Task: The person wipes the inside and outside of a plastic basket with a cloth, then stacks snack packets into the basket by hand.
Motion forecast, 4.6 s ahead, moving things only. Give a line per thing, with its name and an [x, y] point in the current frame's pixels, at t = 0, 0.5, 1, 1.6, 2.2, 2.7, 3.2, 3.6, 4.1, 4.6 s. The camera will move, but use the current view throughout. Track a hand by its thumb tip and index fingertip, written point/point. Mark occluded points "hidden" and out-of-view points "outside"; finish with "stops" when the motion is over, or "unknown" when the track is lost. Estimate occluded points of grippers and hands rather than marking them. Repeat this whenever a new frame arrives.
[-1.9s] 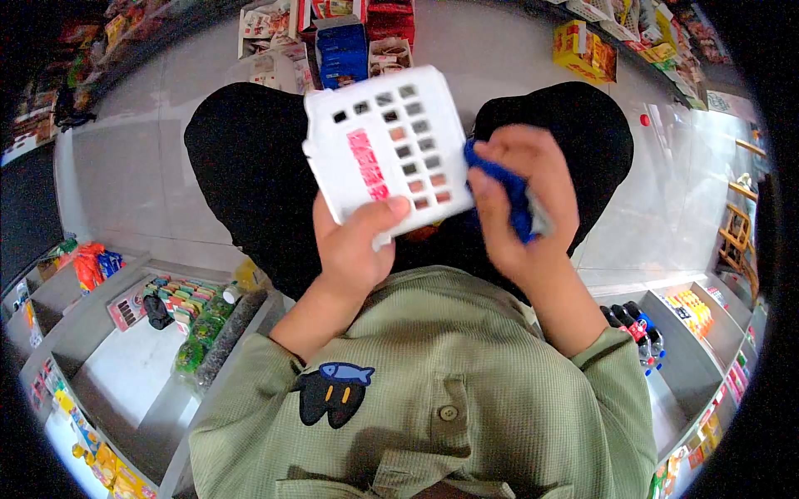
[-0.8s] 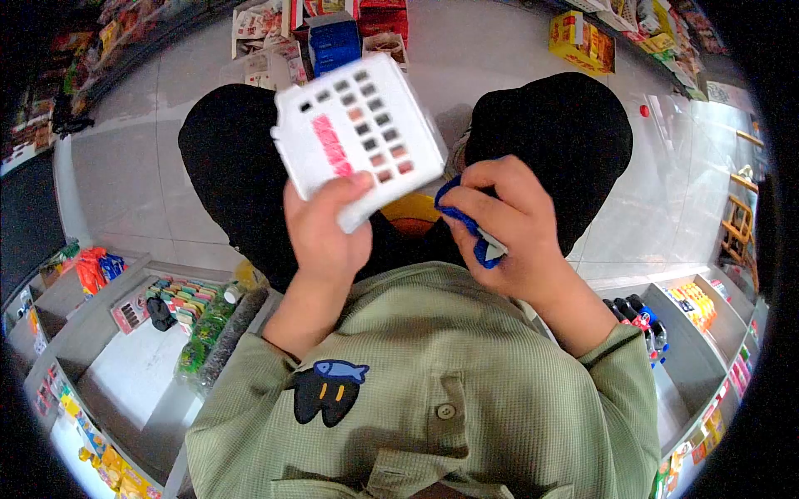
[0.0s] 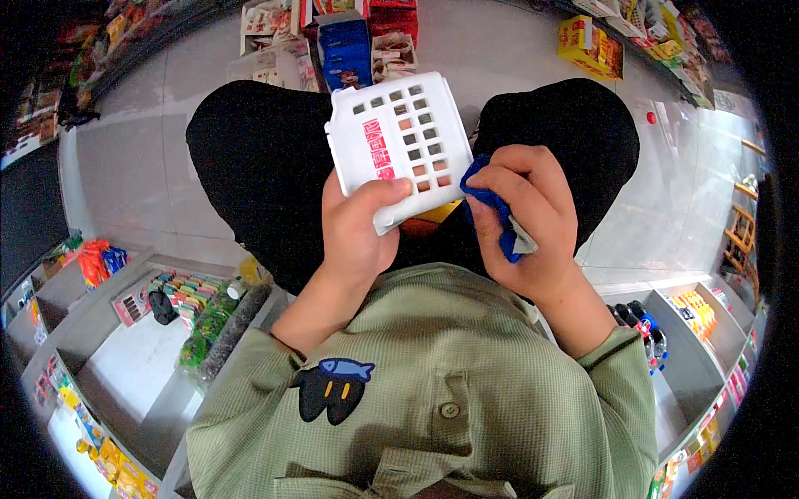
white perforated plastic basket: [399, 146] [398, 137] [430, 162] [427, 160] [435, 175] [435, 142] [431, 168] [440, 163] [435, 131] [398, 130]
blue cleaning cloth: [504, 211] [526, 221] [513, 180] [540, 113] [450, 114] [446, 197] [465, 185] [496, 132] [438, 206] [499, 160]
left hand: [402, 184]/[400, 125] [402, 179]/[392, 108] [434, 210]/[430, 144] [416, 199]/[422, 137] [383, 147]/[421, 135] [382, 130]/[430, 135] [377, 142]/[436, 133] [455, 216]/[448, 137] [415, 152]/[418, 116] [355, 128]/[368, 102]

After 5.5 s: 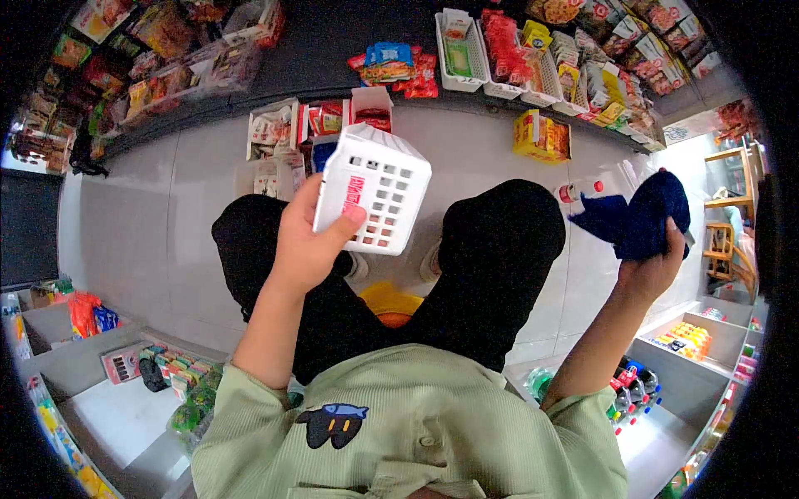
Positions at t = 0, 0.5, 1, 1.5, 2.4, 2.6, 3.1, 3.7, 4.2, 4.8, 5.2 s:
white perforated plastic basket: [375, 191] [390, 123] [397, 156] [399, 186] [409, 235] [410, 235] [410, 234] [409, 232] [391, 237] [384, 240] [385, 240]
blue cleaning cloth: [639, 217] [599, 229] [590, 221] [564, 249] hidden hidden hidden hidden hidden hidden hidden
left hand: [362, 209]/[349, 177] [401, 236]/[420, 201] [392, 260]/[417, 234] [386, 270]/[407, 251] [396, 298]/[416, 287] [397, 297]/[416, 287] [398, 297]/[415, 287] [395, 298]/[413, 286] [388, 301]/[408, 288] stops
right hand: [670, 221]/[664, 199] [611, 231]/[602, 210] [598, 220]/[593, 197] [566, 232]/[564, 228] [492, 297]/[490, 298] [491, 298]/[489, 299] [493, 295]/[491, 296] [527, 269]/[525, 264] unknown

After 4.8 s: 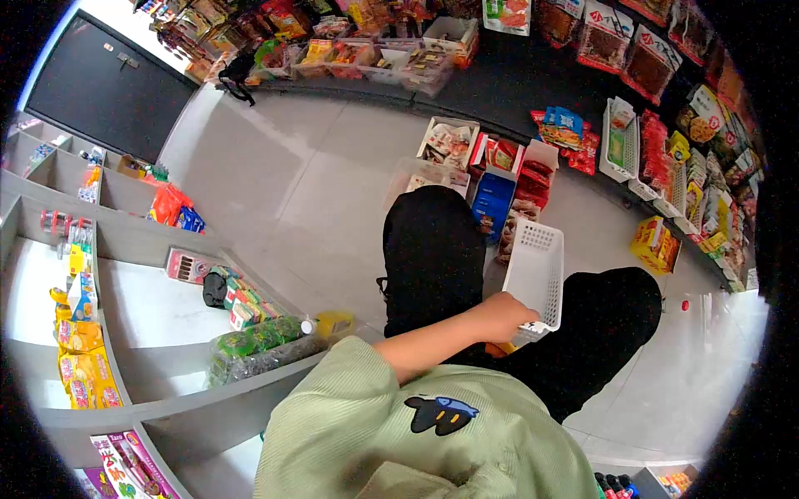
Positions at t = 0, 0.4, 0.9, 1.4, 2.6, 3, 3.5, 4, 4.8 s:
white perforated plastic basket: [534, 274] [535, 275] [545, 277] [553, 279] [556, 276] [557, 265] [545, 273] stops
left hand: [514, 326]/[534, 323] [516, 328]/[532, 325] [516, 326]/[533, 320] [523, 329]/[541, 320] [516, 357]/[536, 348] [543, 339]/[547, 325] [556, 195]/[558, 183] [547, 201]/[544, 193] [561, 202]/[558, 190]

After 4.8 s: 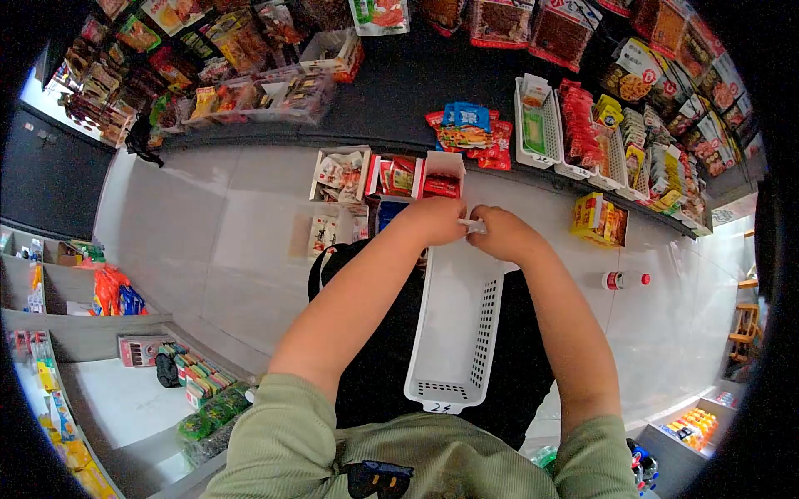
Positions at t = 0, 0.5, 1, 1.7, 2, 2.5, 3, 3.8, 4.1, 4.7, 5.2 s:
white perforated plastic basket: [454, 318] [455, 319] [454, 320] [455, 320] [454, 323] [451, 323] [456, 319] [452, 315] [445, 315] [447, 325] [460, 349]
left hand: [461, 234]/[457, 216] [465, 230]/[460, 215] [460, 235]/[454, 223] [461, 236]/[454, 221] [459, 238]/[454, 223] [461, 229]/[458, 215] [464, 217]/[447, 213] [457, 214]/[428, 214] [437, 234]/[423, 216] [421, 240]/[409, 223] [450, 265]/[436, 249]
right hand: [470, 237]/[476, 217] [472, 237]/[476, 216] [472, 241]/[475, 222] [470, 239]/[476, 224] [468, 239]/[476, 228] [471, 237]/[473, 225] [496, 235]/[498, 226] [493, 236]/[495, 230] [487, 241]/[490, 233] [482, 252]/[484, 239] [505, 277]/[510, 266]

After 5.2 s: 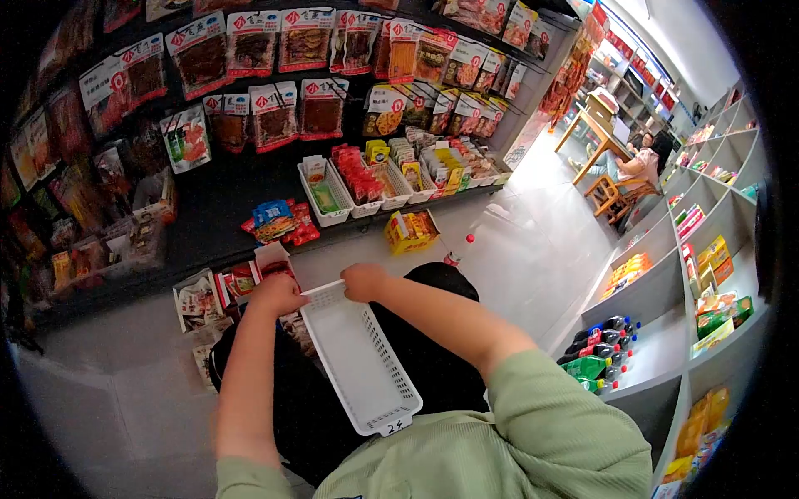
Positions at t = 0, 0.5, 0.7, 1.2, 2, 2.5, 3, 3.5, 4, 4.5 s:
white perforated plastic basket: [358, 359] [350, 366] [341, 371] [337, 371] [349, 366] [352, 363] [350, 364] [351, 367] [350, 360] [350, 360]
left hand: [308, 303]/[293, 301] [300, 299]/[287, 298] [295, 305]/[280, 308] [316, 295]/[299, 290] [314, 282]/[307, 281] [302, 281]/[295, 280] [303, 283]/[301, 281] [304, 280]/[302, 279] [272, 237]/[271, 240] [273, 219]/[269, 215]
right hand: [350, 293]/[350, 285] [342, 288]/[342, 284] [335, 289]/[335, 286] [342, 284]/[341, 285] [326, 283]/[321, 278] [322, 279]/[321, 272] [320, 268]/[320, 266] [319, 274]/[318, 272] [298, 226]/[299, 230] [289, 215]/[290, 217]

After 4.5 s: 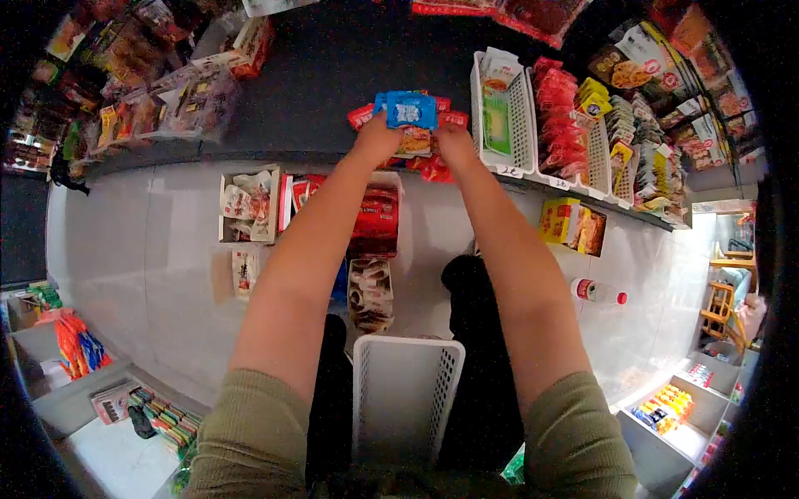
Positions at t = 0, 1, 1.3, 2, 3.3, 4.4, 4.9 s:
bunch of blue and orange snack packets: [408, 122] [434, 142] [458, 359] [435, 414] [411, 361] [405, 375] [410, 372]
left hand: [402, 129]/[398, 116] [388, 114]/[386, 106] [407, 389]/[424, 308] [416, 434]/[410, 374] [401, 381]/[388, 329] [380, 396]/[370, 364] [378, 386]/[370, 368]
right hand: [432, 131]/[432, 132] [476, 151]/[465, 134] [522, 360]/[500, 335] [557, 447]/[590, 344] [427, 382]/[437, 345] [437, 370]/[434, 348] [454, 362]/[435, 340]

